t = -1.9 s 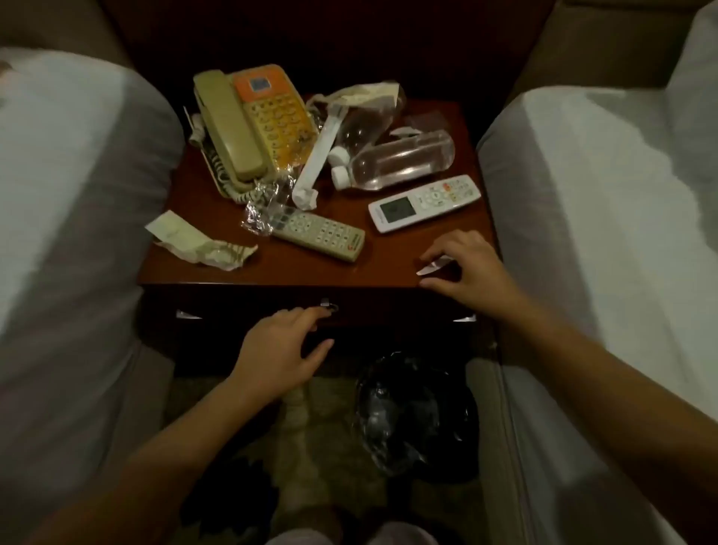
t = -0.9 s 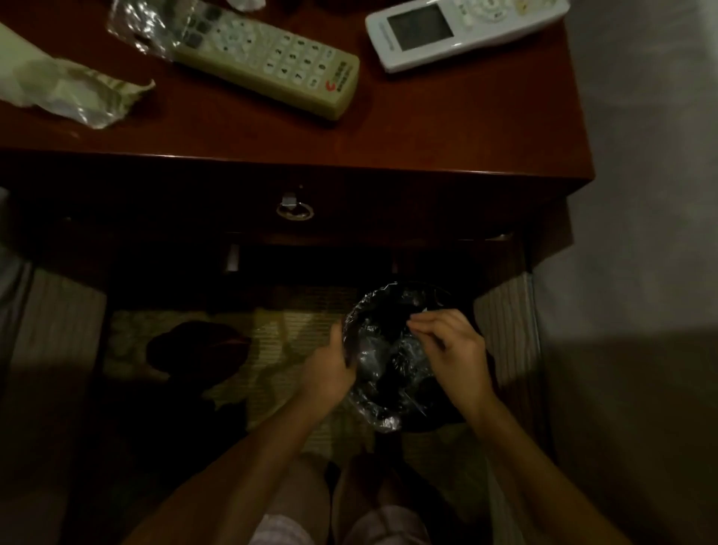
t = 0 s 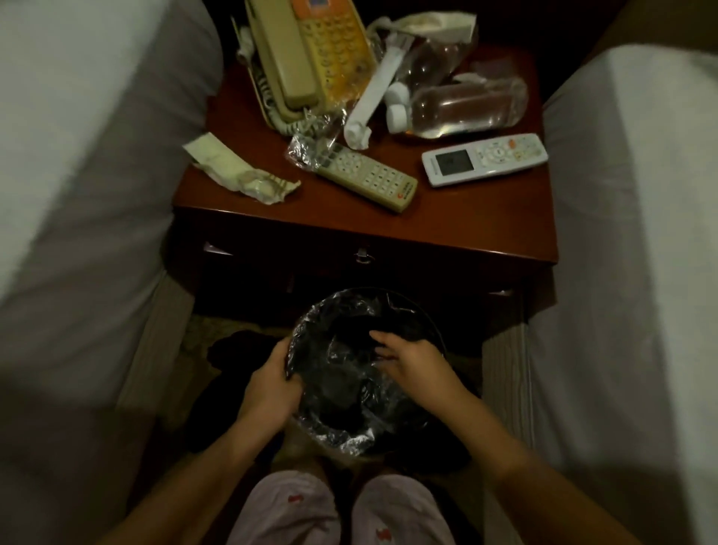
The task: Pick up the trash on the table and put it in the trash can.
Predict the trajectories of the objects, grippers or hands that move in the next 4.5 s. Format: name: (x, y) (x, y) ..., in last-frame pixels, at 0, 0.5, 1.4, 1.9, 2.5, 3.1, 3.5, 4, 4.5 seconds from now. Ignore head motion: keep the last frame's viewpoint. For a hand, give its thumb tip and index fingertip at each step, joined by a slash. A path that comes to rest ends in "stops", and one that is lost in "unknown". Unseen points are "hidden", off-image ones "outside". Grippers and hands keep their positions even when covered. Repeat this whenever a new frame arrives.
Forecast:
black trash can with plastic liner: (366, 371) (289, 363) (252, 356) (333, 327) (373, 318) (380, 315) (389, 315) (401, 300) (401, 303)
crumpled pale yellow wrapper: (240, 172) (240, 172) (231, 292) (345, 341) (354, 377) stops
crinkled clear plastic wrapper: (314, 144) (314, 144) (314, 144) (314, 144) (310, 151) (313, 20) hidden (413, 353) (413, 353)
left hand: (306, 366)/(303, 329) (214, 381)/(218, 333) (179, 373)/(174, 315) (217, 311)/(247, 244) (247, 274)/(292, 218) (259, 270)/(303, 211) (273, 268)/(292, 171) (280, 259)/(320, 177) (281, 257)/(319, 178)
right hand: (381, 361)/(370, 326) (299, 250)/(289, 227) (273, 284)/(240, 277) (352, 316)/(325, 295) (332, 153)/(292, 127) (313, 34)/(304, 26) unknown

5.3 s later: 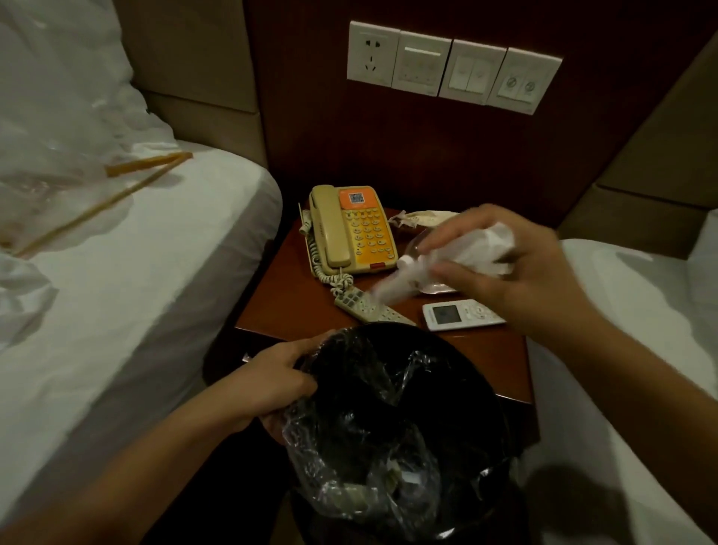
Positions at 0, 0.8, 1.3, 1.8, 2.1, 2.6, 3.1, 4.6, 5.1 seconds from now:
black trash can with plastic liner: (395, 432) (401, 424) (407, 430) (406, 427) (405, 426) (402, 417) (383, 405) (381, 416) (391, 408)
long white wrapper: (443, 261) (360, 412) stops
torn cream packet: (426, 218) (415, 218) (415, 207) (441, 411) (419, 439) (416, 449) stops
left hand: (314, 390)/(345, 335) (333, 383)/(347, 331) (332, 389)/(347, 330) (333, 376)/(354, 325) (336, 376)/(360, 327) (321, 388)/(353, 337) (298, 389)/(335, 334) (303, 400)/(329, 354) (312, 397)/(336, 349)
right hand: (424, 268)/(425, 244) (414, 246)/(406, 233) (434, 226)/(427, 216) (460, 405)/(431, 398) (414, 422)/(383, 415) (411, 248)/(406, 221) (398, 230)/(398, 232) (470, 239)/(468, 237) (453, 253)/(458, 251)

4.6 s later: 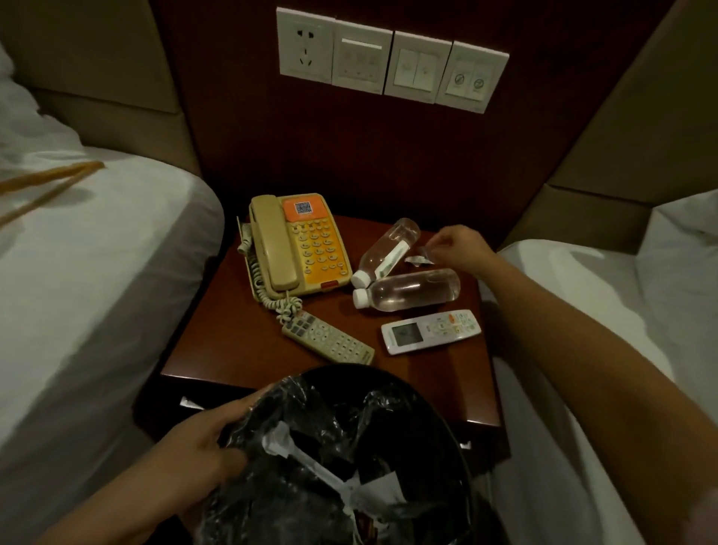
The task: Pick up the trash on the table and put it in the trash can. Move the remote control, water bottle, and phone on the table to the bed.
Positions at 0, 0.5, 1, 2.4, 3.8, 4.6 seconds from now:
black trash can with plastic liner: (339, 466) (345, 463) (351, 467) (346, 486) outside (397, 528)
small clear sachet with white edge: (422, 257) (417, 258) (432, 243) hidden hidden hidden
left hand: (245, 461)/(276, 398) (254, 459)/(282, 394) (258, 482)/(295, 404) (228, 515)/(260, 431) (347, 538)/(350, 499) (339, 420)/(343, 370)
right hand: (428, 251)/(425, 249) (412, 264)/(417, 260) (429, 243)/(428, 236) (381, 451)/(322, 400) (444, 497)/(443, 517) (441, 428)/(448, 411)

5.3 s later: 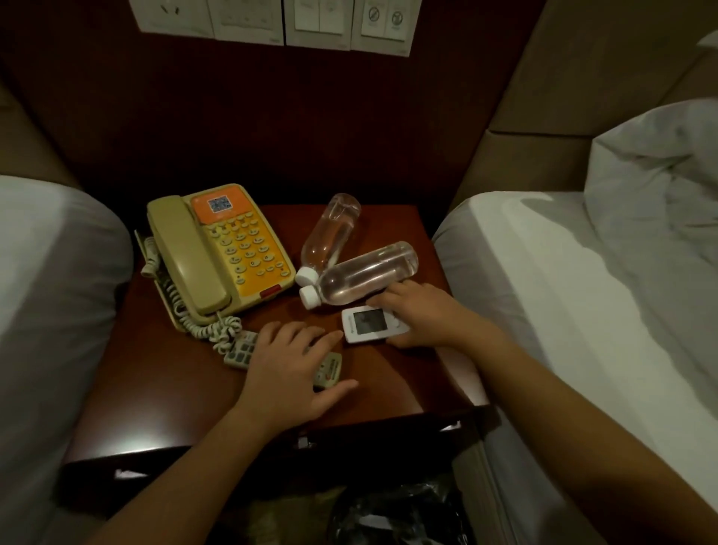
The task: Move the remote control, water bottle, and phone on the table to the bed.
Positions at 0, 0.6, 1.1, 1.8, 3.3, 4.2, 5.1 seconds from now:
white remote with screen: (390, 320) (553, 242) (591, 257) stops
clear water bottle with white cap: (361, 275) (361, 275) (361, 275) (454, 234) (524, 178) stops
clear water bottle with white cap: (330, 237) (330, 237) (330, 237) (330, 237) (322, 242) (536, 196) (552, 198)
beige TV remote: (283, 358) (283, 358) (283, 358) (283, 358) (283, 358) (283, 358) (306, 336)
left hand: (355, 380)/(334, 338) (354, 382)/(336, 338) (350, 378)/(333, 340) (358, 378)/(347, 341) (355, 364)/(345, 333) (358, 364)/(349, 333) (312, 361)/(305, 323)
right hand: (386, 336)/(367, 294) (541, 259)/(564, 231) (427, 311)/(432, 255) (473, 254)/(469, 205) (332, 245)/(301, 231) (546, 216)/(547, 183) (322, 357)/(316, 324)

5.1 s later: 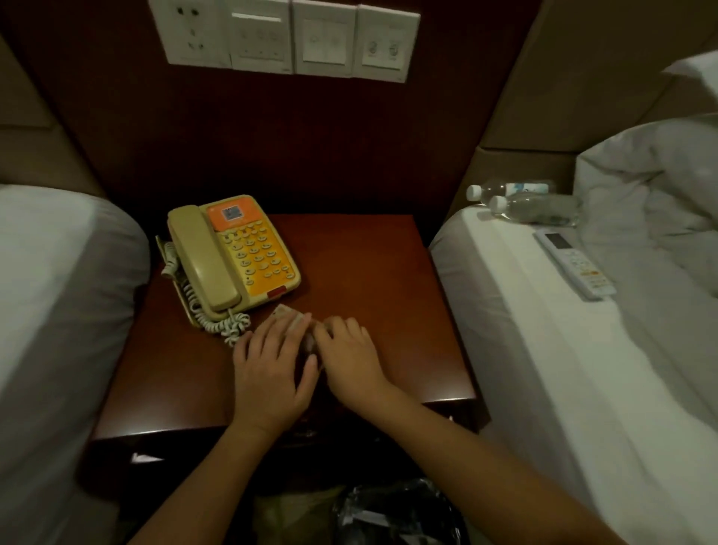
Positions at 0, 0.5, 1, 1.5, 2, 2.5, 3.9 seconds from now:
beige TV remote: (305, 333) (619, 332) (637, 350) stops
yellow and orange corded telephone: (231, 256) (231, 256) (231, 256) (227, 256) (277, 276) (466, 284) (610, 256)
left hand: (310, 353)/(304, 320) (332, 377)/(325, 336) (278, 377)/(280, 339) (213, 257)/(170, 242) (279, 287)/(231, 250) (478, 304)/(436, 243) (615, 275)/(559, 223)
right hand: (320, 351)/(315, 322) (614, 358)/(634, 353) (368, 312)/(379, 286) (254, 258)/(268, 233) (299, 276)/(314, 253) (500, 297)/(511, 280) (635, 269)/(637, 250)

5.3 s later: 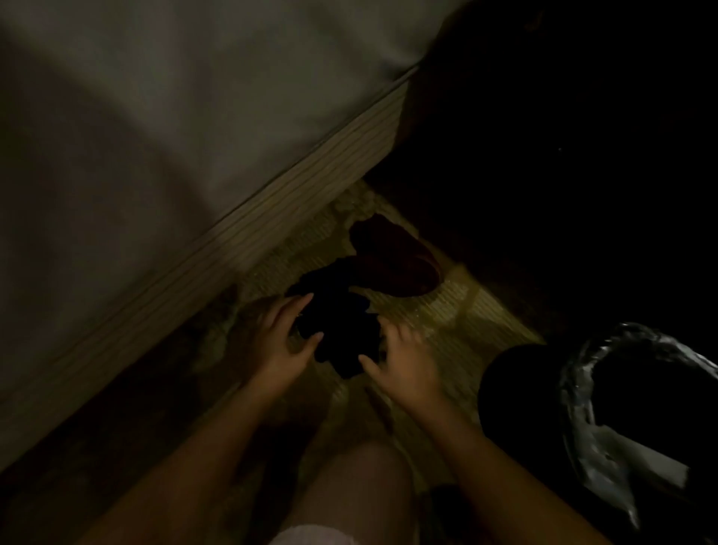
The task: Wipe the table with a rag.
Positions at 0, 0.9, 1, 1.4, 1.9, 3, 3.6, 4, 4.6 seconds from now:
dark blue rag: (334, 320) outside outside outside outside outside outside outside outside
left hand: (324, 333)/(310, 296) outside outside outside outside outside outside outside outside

